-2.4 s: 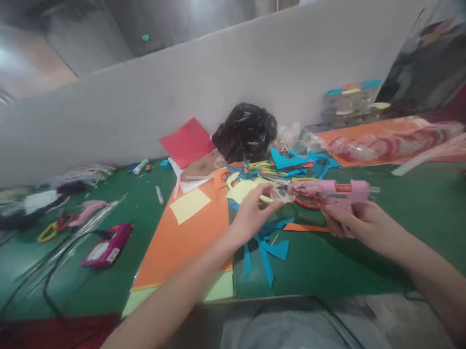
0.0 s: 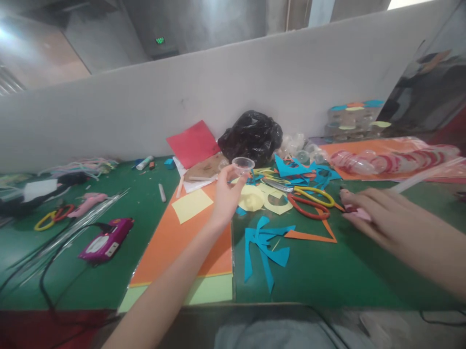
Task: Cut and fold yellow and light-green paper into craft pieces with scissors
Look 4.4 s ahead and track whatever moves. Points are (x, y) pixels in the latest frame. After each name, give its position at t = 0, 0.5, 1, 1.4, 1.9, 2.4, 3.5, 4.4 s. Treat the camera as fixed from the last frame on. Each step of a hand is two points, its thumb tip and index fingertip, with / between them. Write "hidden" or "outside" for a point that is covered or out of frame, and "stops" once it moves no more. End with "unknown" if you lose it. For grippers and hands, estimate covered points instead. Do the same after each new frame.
pink hot glue gun: (360, 213) (373, 215) stops
small clear plastic cup: (243, 167) (245, 170) (248, 171) (247, 170) (244, 169) (257, 184) (253, 186) hidden
rounded pale yellow paper piece: (251, 198) (251, 198) (251, 199) (250, 198) (270, 200) (297, 152) (263, 179) (262, 180)
left hand: (247, 174)/(240, 168) (249, 175)/(242, 171) (251, 177)/(247, 172) (250, 177)/(245, 172) (248, 175)/(242, 169) (265, 189)/(259, 181) (262, 191)/(261, 182) (263, 194)/(262, 182)
right hand: (346, 222)/(339, 213) (259, 209)/(259, 209) (249, 215)/(256, 204) (255, 203)/(256, 205) (277, 192)/(272, 196) (309, 158)/(298, 153) (266, 196)/(256, 183) (259, 202)/(253, 174)

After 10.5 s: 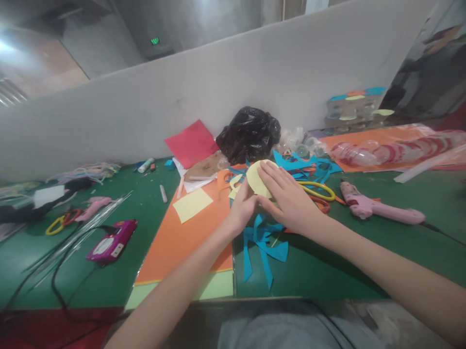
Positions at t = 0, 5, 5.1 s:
rounded pale yellow paper piece: (260, 178) (240, 172) (240, 171)
scissors with red and yellow handles: (309, 190) (281, 191) (281, 191)
right hand: (257, 196)/(256, 170) (269, 195)/(291, 208) (268, 196)/(288, 207)

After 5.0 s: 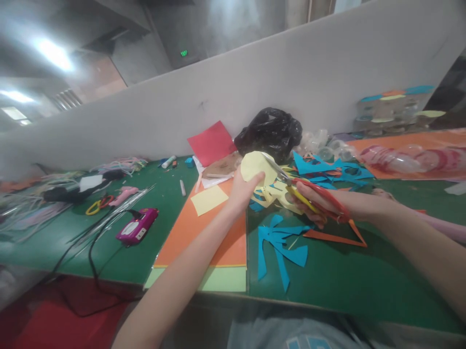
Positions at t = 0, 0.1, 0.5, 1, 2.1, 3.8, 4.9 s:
left hand: (264, 172)/(256, 158) (265, 172)/(257, 158) (261, 169)/(257, 160) (264, 172)/(264, 165) (267, 175)/(266, 167) (262, 169)/(264, 165) (263, 168)/(261, 157)
right hand: (291, 190)/(313, 207) (289, 191)/(309, 206) (290, 194)/(304, 204) (290, 190)/(302, 204) (289, 190)/(298, 215) (286, 184)/(299, 204) (284, 183)/(299, 203)

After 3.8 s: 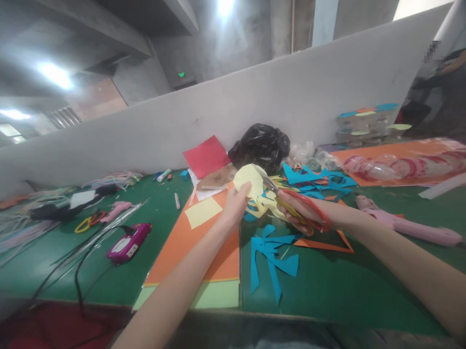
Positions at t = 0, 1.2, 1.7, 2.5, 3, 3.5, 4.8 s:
right hand: (274, 195)/(289, 214) (273, 194)/(289, 213) (272, 204)/(295, 215) (274, 203)/(293, 214) (278, 190)/(291, 211) (278, 201)/(293, 216) (275, 196)/(293, 215)

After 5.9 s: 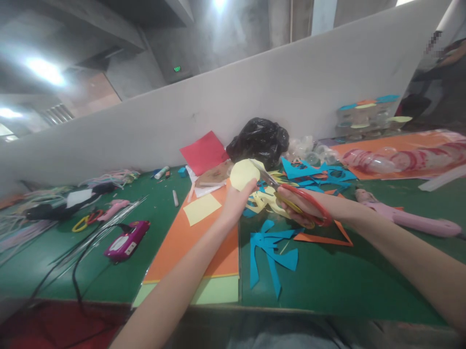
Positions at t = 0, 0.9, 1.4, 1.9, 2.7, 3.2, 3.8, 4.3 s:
left hand: (257, 178)/(254, 175) (249, 176)/(251, 176) (248, 176)/(251, 176) (249, 177)/(252, 181) (252, 179)/(253, 186) unknown
right hand: (274, 197)/(288, 211) (273, 186)/(290, 212) (270, 188)/(289, 213) (272, 196)/(291, 213) (276, 187)/(299, 216) (274, 193)/(291, 211) (274, 190)/(287, 211) (273, 187)/(290, 216)

